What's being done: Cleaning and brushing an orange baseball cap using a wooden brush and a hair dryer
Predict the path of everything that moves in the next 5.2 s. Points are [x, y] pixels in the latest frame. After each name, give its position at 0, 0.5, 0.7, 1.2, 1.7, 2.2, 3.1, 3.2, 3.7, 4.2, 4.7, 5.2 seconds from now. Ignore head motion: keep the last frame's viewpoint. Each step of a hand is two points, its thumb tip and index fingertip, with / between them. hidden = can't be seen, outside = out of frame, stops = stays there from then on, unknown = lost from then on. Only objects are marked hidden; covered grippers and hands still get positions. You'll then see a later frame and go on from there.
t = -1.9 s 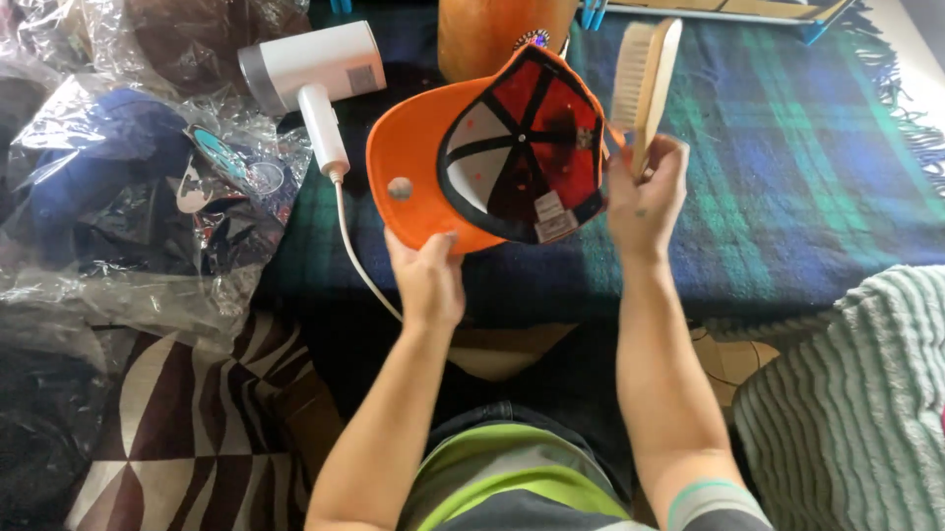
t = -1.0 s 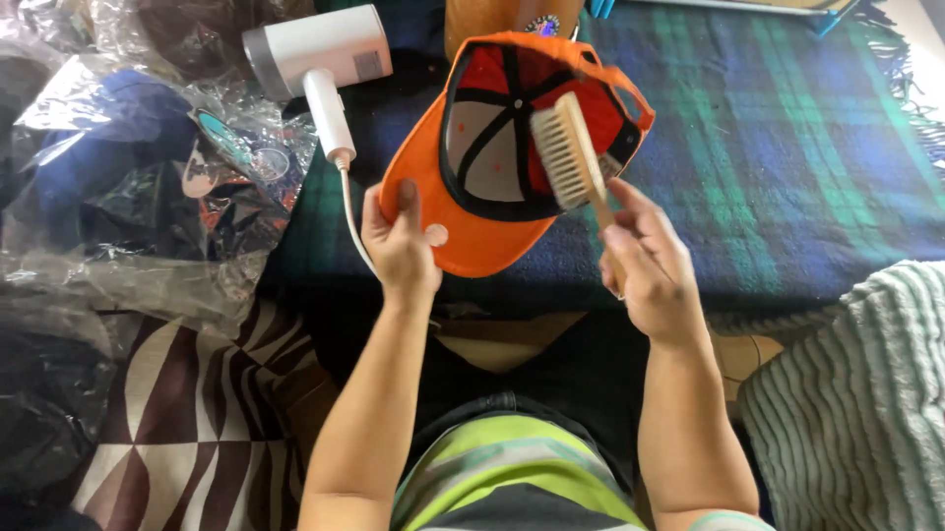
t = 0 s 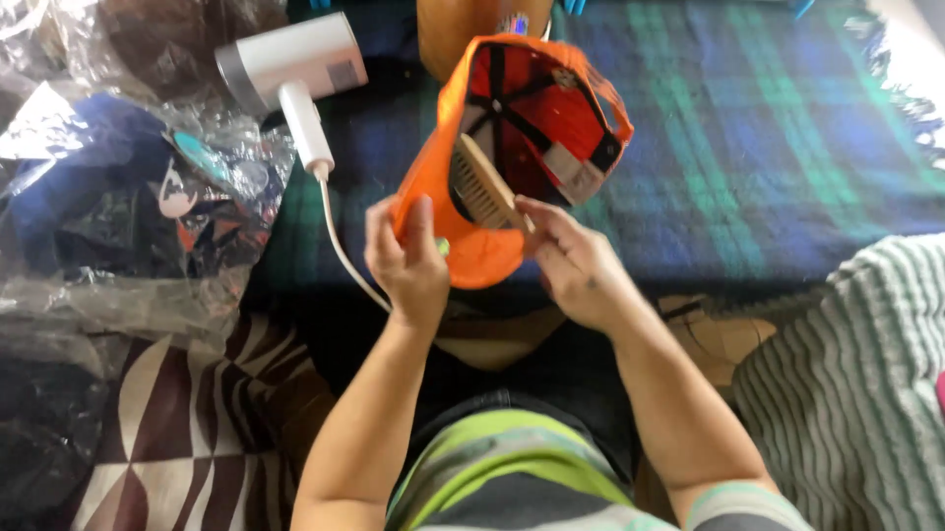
orange baseball cap: [509, 155] [485, 179] [509, 159] [490, 169] [521, 139] [488, 161] [492, 126] [506, 159] [517, 106] [502, 114] [554, 131] [516, 145]
wooden brush: [492, 192] [551, 147] [494, 200] [567, 163] [504, 188] [628, 80] [502, 175] [507, 147] [517, 173] [479, 249] [453, 145] [671, 27]
left hand: [421, 197]/[410, 204] [423, 196]/[418, 204] [438, 192]/[433, 196] [430, 160]/[419, 171] [461, 151]/[449, 160] [423, 102]/[408, 111] [462, 47]/[468, 58] [491, 72]/[494, 68] [484, 55]/[499, 42] [439, 61]/[441, 25] [489, 185]/[447, 136] [452, 184]/[435, 153]
right hand: [540, 252]/[516, 214] [574, 195]/[564, 170] [526, 238]/[509, 207] [600, 201]/[593, 178] [537, 218]/[524, 190] [623, 150]/[644, 145] [567, 202]/[541, 186] [564, 156]/[513, 156] [583, 196]/[589, 213] [535, 273]/[514, 255] [504, 207]/[493, 173] [665, 120]/[700, 83]

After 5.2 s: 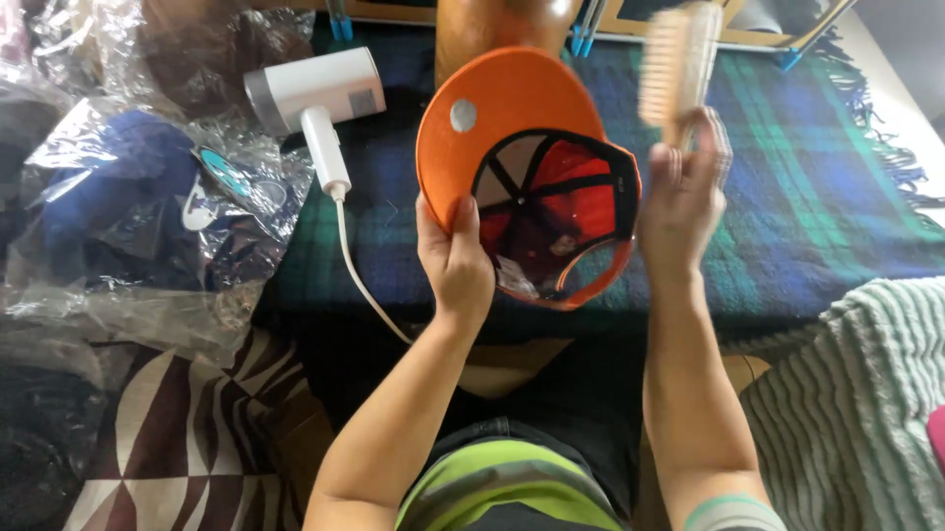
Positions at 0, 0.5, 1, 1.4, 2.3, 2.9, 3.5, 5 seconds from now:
orange baseball cap: [529, 177] [505, 175] [492, 190] [500, 192] [500, 181] [491, 161] [501, 163] [506, 161]
wooden brush: [679, 81] [674, 186] [611, 192] [636, 180] stops
left hand: [466, 210]/[453, 181] [466, 226]/[476, 223] [449, 266]/[414, 216] [468, 263]/[428, 224] [491, 267]/[507, 240] [501, 267]/[460, 236] [452, 207]/[423, 155] [461, 212]/[436, 160]
right hand: [668, 161]/[701, 129] [652, 213]/[638, 207] [607, 219]/[597, 220] [626, 193]/[644, 185] [647, 192]/[649, 190] [540, 207]/[558, 174] [562, 98]/[562, 76] [591, 124]/[604, 93]

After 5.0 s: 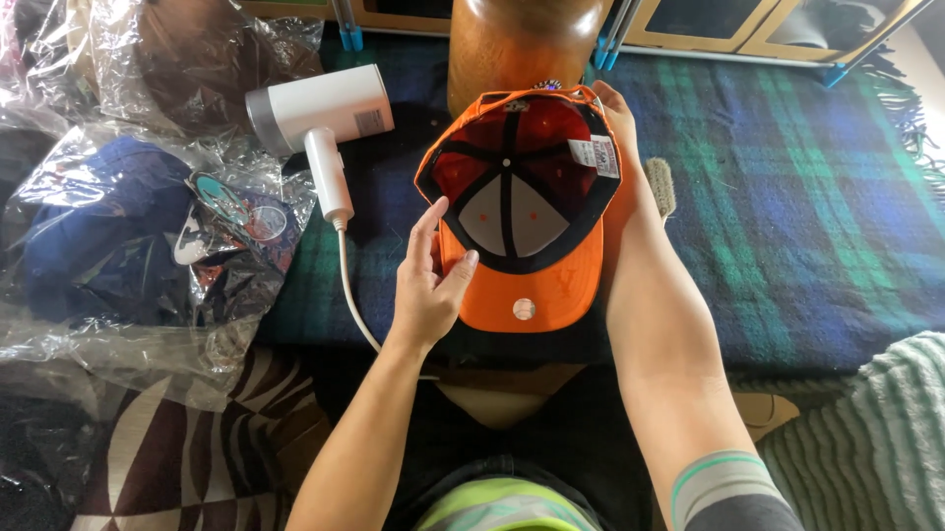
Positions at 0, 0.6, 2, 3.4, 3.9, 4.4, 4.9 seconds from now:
white cardboard cap insert: hidden [618, 48] [527, 215] [510, 213] [540, 205] [539, 201] [558, 191]
left hand: [469, 259]/[442, 204] [465, 254]/[440, 205] [456, 187]/[468, 178] [464, 189]/[475, 198] [452, 201]/[469, 200] [458, 199]/[473, 187] [461, 219]/[480, 192]
right hand: [614, 156]/[630, 122] [615, 101]/[639, 67] [587, 195]/[559, 189] [551, 189]/[560, 196] [483, 257]/[510, 268] [476, 267]/[465, 245] [469, 270]/[502, 256]

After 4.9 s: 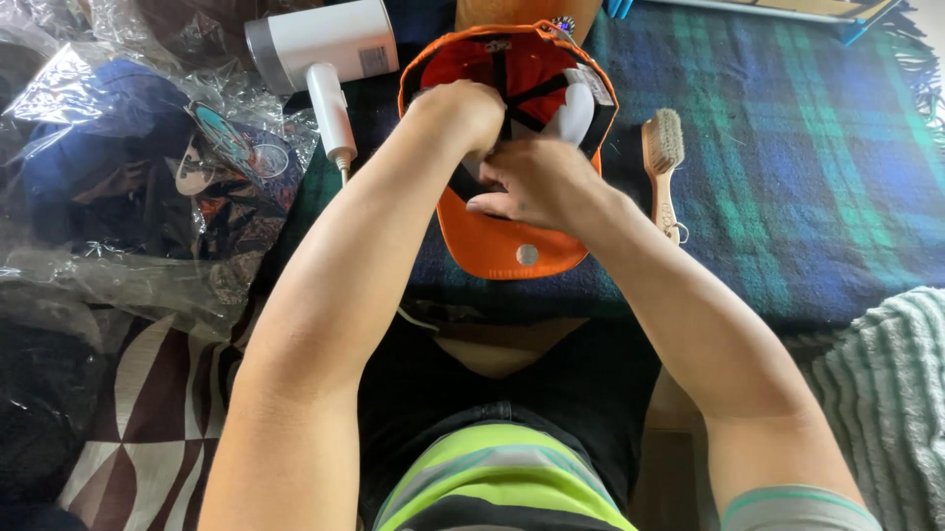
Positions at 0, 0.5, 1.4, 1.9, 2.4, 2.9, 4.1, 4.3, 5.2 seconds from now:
orange baseball cap: [509, 148] [522, 154] [523, 158] [515, 147] [522, 153] [526, 163] [524, 155] [530, 157] [523, 165]
white cardboard cap insert: [564, 121] [531, 162] [539, 165] [490, 147] [519, 176] [517, 189] [550, 178] [547, 183] [524, 191]
left hand: [464, 155]/[484, 130] [490, 123]/[488, 136] [526, 207]/[513, 193] [502, 192]/[516, 179] [507, 217]/[489, 189] [480, 184]/[481, 192] [515, 190]/[526, 194] [507, 184]/[507, 198] [475, 169]/[475, 184]
right hand: [471, 206]/[504, 194] [563, 183]/[576, 149] [594, 139]/[568, 144] [543, 187]/[563, 191] [551, 191]/[566, 194] [531, 189]/[536, 179] [599, 166]/[602, 177] [594, 176]/[599, 187] [547, 178]/[592, 180]

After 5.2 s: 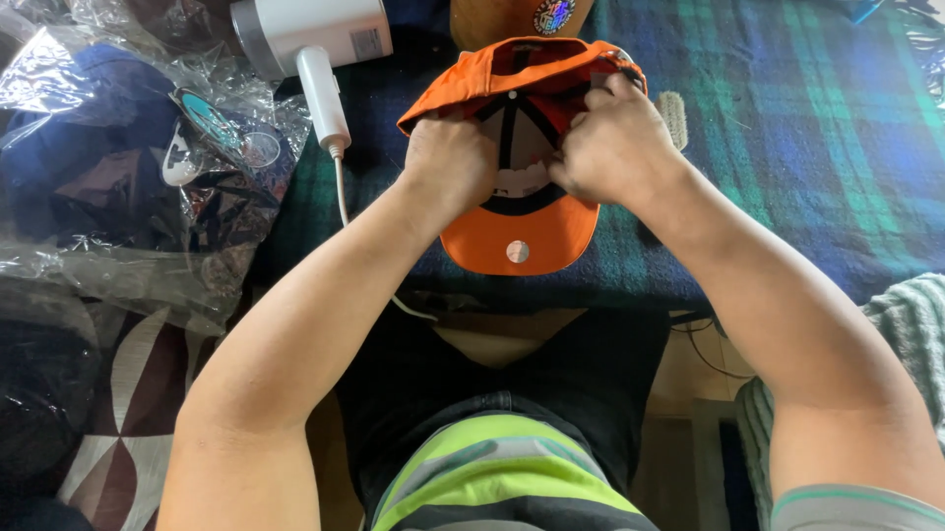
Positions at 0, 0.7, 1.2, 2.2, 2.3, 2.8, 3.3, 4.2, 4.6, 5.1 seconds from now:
orange baseball cap: [520, 153] [524, 153] [547, 141] outside outside outside [542, 9] [525, 110] [527, 135] [526, 130]
white cardboard cap insert: [521, 180] [510, 188] [553, 185] hidden hidden hidden hidden hidden hidden hidden
left hand: [471, 158]/[472, 173] [473, 148]/[476, 150] [499, 190]/[492, 144] outside outside outside outside outside outside outside
right hand: [544, 167]/[591, 169] [533, 183]/[598, 180] outside/[551, 23] outside outside outside [588, 23]/[571, 9] [636, 28]/[616, 3] [644, 62]/[626, 54] [662, 5]/[617, 10]

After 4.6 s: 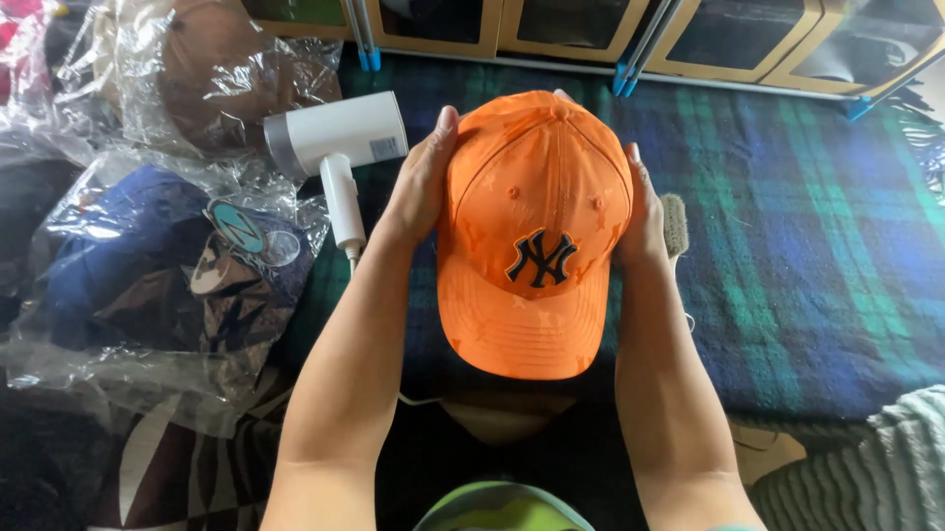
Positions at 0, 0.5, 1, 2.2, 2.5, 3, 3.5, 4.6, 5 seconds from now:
wooden brush: [673, 243] [673, 243] [673, 243] [677, 233] [552, 247] [674, 197] [650, 217] [675, 218] [651, 194]
left hand: [446, 119]/[480, 120] [441, 115]/[485, 106] [436, 124]/[475, 105] [475, 200]/[437, 123] [479, 222]/[438, 141] [465, 180]/[459, 123] [519, 83]/[541, 79] [512, 93]/[540, 84] [504, 86]/[533, 78]
right hand: [645, 163]/[629, 152] [661, 118]/[619, 117] [651, 130]/[603, 123] [673, 279]/[688, 260] [621, 286]/[616, 267] [673, 255]/[689, 210] [627, 276]/[645, 242] [670, 265]/[664, 231] [664, 244]/[664, 211]

